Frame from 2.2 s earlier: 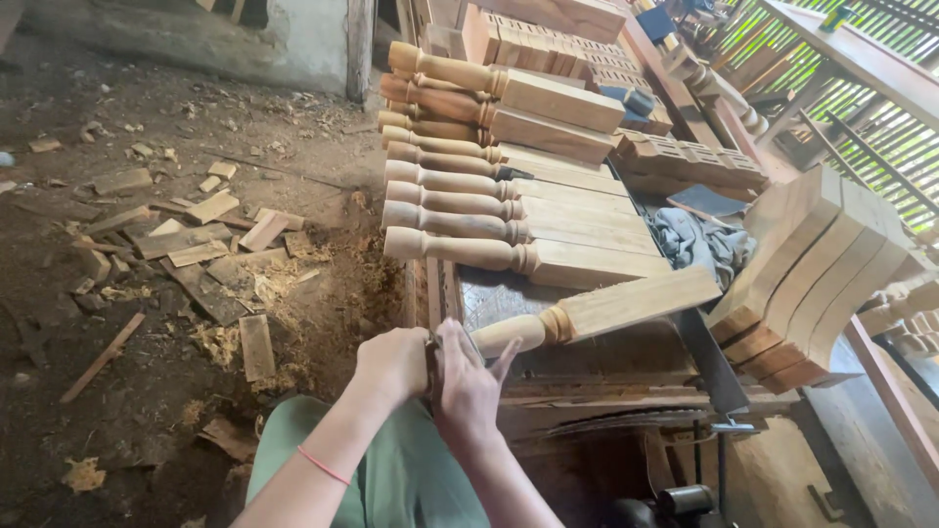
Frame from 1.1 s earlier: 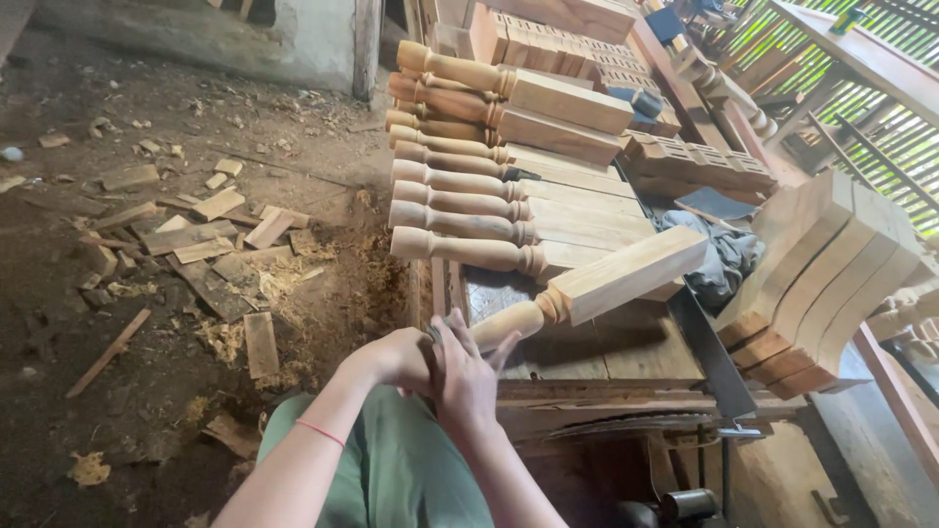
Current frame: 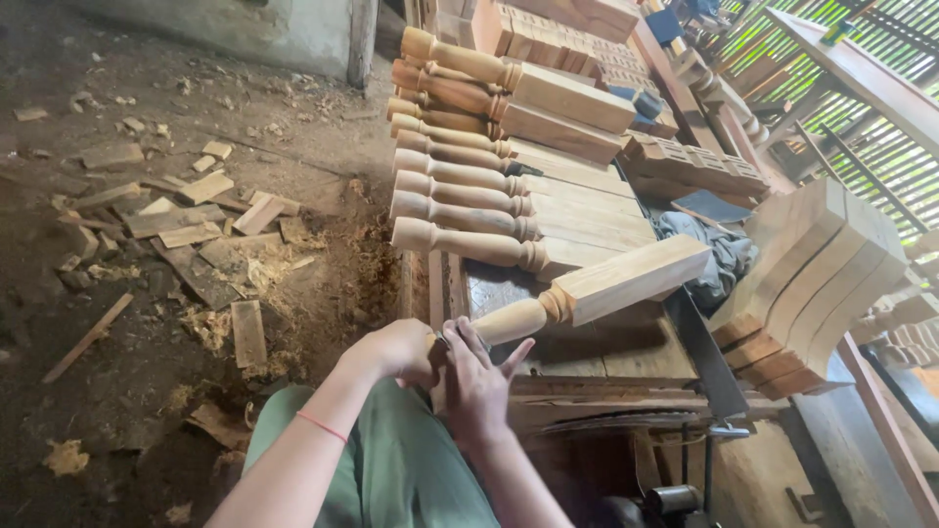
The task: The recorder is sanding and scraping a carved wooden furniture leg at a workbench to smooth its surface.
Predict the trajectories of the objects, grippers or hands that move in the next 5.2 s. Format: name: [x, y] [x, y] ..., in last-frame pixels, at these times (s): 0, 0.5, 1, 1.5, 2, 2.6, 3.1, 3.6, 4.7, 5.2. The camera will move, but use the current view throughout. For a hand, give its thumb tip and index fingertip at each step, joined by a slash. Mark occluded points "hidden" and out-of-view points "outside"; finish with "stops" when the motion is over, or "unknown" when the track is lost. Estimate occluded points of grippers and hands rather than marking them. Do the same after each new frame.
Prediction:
small folded gray sandpaper: [448, 340] [451, 336] [521, 318] [520, 314] [510, 320] [529, 302] [522, 284] [564, 342] [419, 336] [425, 343]
left hand: [427, 389]/[428, 370] [427, 385]/[423, 380] [425, 355]/[419, 342] [418, 347]/[416, 338] [413, 342]/[416, 333] [411, 346]/[416, 334] [414, 345]/[414, 332] [411, 354]/[411, 339] [419, 357]/[421, 342] [417, 366]/[415, 358]
right hand: [453, 354]/[448, 325] [469, 341]/[467, 318] [515, 316]/[521, 296] [518, 321]/[522, 302] [513, 330]/[514, 310] [526, 312]/[530, 289] [528, 304]/[532, 280] [556, 351]/[563, 329] [425, 337]/[431, 309] [433, 340]/[442, 314]

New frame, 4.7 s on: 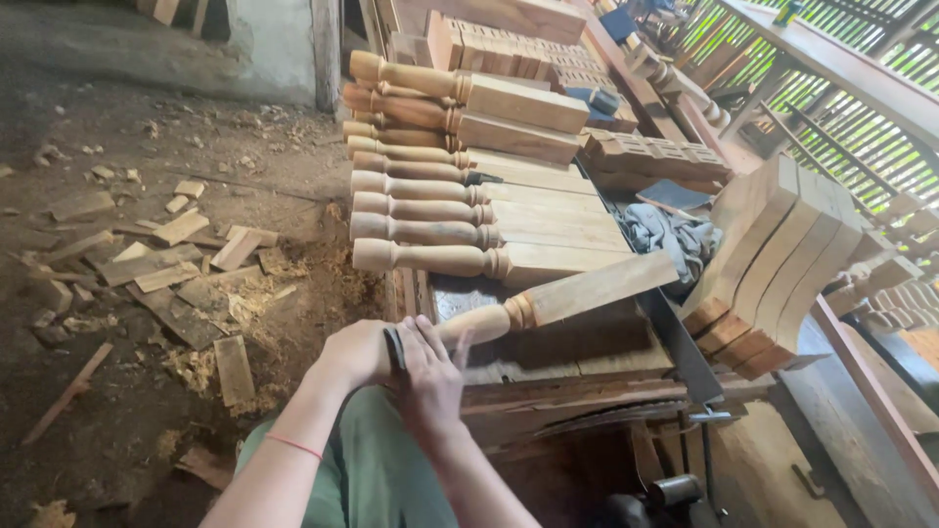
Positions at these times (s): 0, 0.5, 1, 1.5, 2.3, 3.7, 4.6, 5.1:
small folded gray sandpaper: [393, 349] [400, 355] [403, 356] [418, 350] [412, 353] [426, 343] [411, 355] [436, 339]
left hand: [397, 370]/[400, 355] [395, 379]/[393, 372] [394, 348]/[388, 348] [397, 361]/[391, 358] [395, 386]/[391, 371] [393, 360]/[389, 346] [406, 368]/[390, 365] [396, 364]/[385, 349]
right hand: [400, 350]/[402, 321] [407, 352]/[414, 325] [422, 345]/[423, 316] [409, 361]/[420, 332] [411, 368]/[415, 335] [438, 351]/[432, 326] [412, 371]/[415, 339] [433, 393]/[425, 364]

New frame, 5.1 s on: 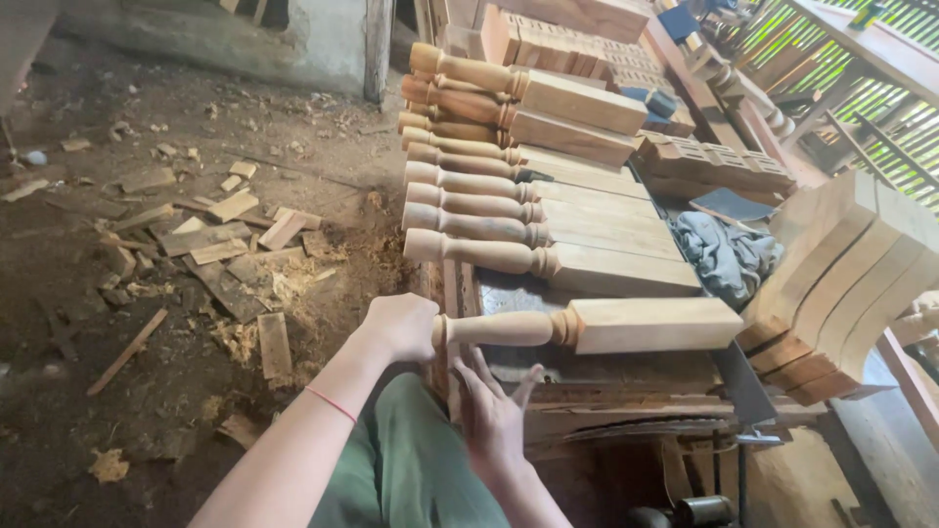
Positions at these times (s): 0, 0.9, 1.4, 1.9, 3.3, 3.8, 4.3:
carved wooden furniture leg: [563, 327] [555, 319] [557, 318] [555, 314] stops
small folded gray sandpaper: [473, 334] [515, 311] [438, 333] [437, 327] [441, 321] [438, 326] [435, 331]
left hand: [431, 355]/[421, 339] [422, 373]/[420, 355] [417, 330]/[409, 328] [418, 335]/[410, 332] [425, 339]/[411, 344] [412, 360]/[413, 345] [415, 345]/[414, 333]
right hand: [466, 388]/[460, 358] [507, 316]/[516, 292] [434, 351]/[447, 318] [436, 340]/[448, 315] [437, 339]/[449, 310] [459, 401]/[456, 376] [443, 345]/[442, 316]

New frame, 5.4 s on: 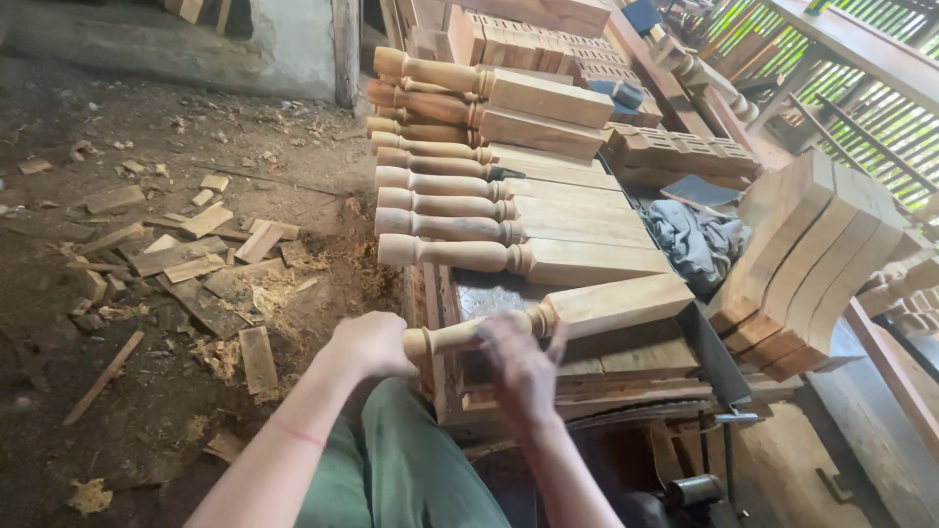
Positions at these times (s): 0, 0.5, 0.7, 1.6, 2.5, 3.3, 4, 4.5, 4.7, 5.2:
small folded gray sandpaper: [486, 336] hidden hidden hidden [589, 274] [573, 301] [518, 336] [512, 337] [507, 293] [556, 337]
left hand: [408, 377]/[393, 361] [415, 356]/[405, 351] [408, 352]/[404, 345] [400, 364]/[395, 346] [527, 329]/[509, 307] [506, 348]/[483, 310] [492, 328]/[479, 315] [478, 312]/[481, 311] [481, 319]/[479, 316] [515, 343]/[473, 315]
right hand: [485, 342]/[486, 322] [487, 347]/[484, 325] [489, 339]/[489, 313] [541, 317]/[528, 300] [591, 274]/[598, 282] [561, 301]/[567, 288] [513, 334]/[517, 311] [509, 333]/[509, 314] [502, 309]/[506, 278] [545, 340]/[547, 324]

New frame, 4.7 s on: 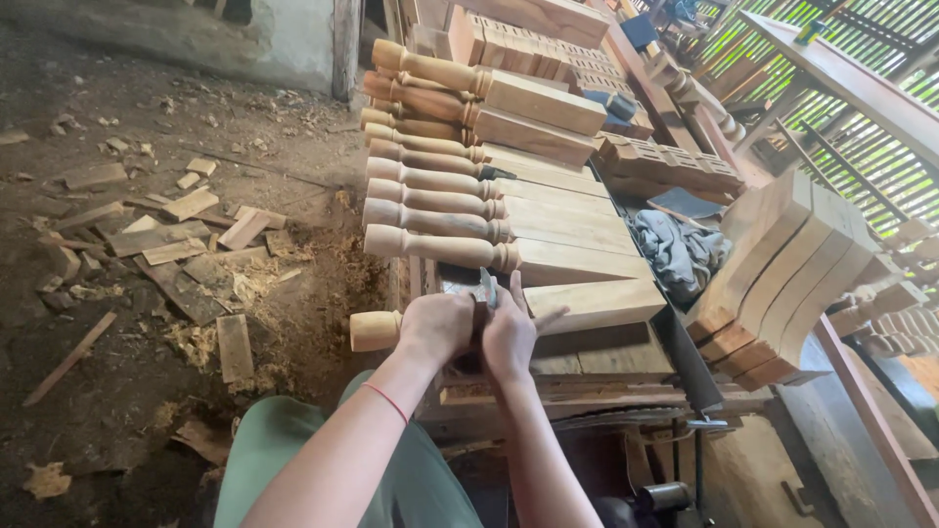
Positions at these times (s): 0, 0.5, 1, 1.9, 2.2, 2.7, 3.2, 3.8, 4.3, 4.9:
small folded gray sandpaper: [489, 290] [535, 336] [499, 289] [508, 284] [512, 295] [521, 303] [519, 291] [510, 289] [502, 292] [524, 302]
left hand: [461, 315]/[459, 313] [494, 341]/[453, 311] [476, 329]/[458, 310] [494, 342]/[463, 312] [495, 342]/[463, 314] [495, 340]/[461, 311] [494, 339]/[460, 309] [490, 333]/[462, 310] [489, 333]/[461, 311] [475, 328]/[450, 307]
right hand: [483, 307]/[488, 275] [524, 340]/[526, 323] [494, 290]/[506, 294] [505, 287]/[522, 290] [508, 292]/[524, 293] [516, 299]/[532, 300] [517, 312]/[521, 295] [496, 303]/[501, 296] [491, 287]/[499, 290] [488, 313]/[495, 294]

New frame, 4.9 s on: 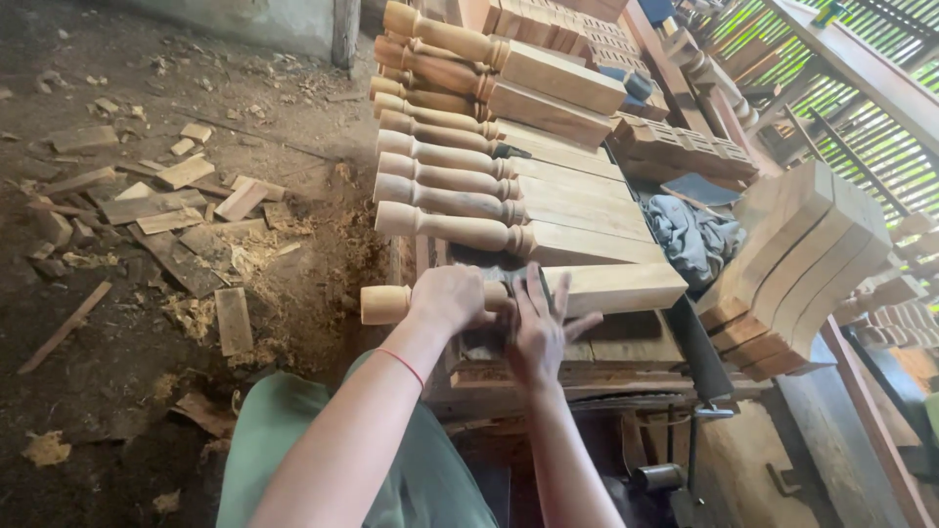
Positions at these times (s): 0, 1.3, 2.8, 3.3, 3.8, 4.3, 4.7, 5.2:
small folded gray sandpaper: [541, 289] hidden [509, 356] [532, 285] [545, 287] [529, 292] [511, 270] [499, 264]
left hand: [491, 314]/[465, 290] [485, 320]/[458, 299] [499, 342]/[451, 314] [494, 339]/[451, 306] [494, 342]/[455, 308] [501, 335]/[459, 304] stops
right hand: [505, 299]/[511, 279] [494, 280]/[501, 280] [507, 351]/[509, 339] [534, 278]/[541, 270] [535, 308]/[559, 277] [516, 293]/[537, 300] [513, 282]/[522, 285] [511, 271]/[510, 275]

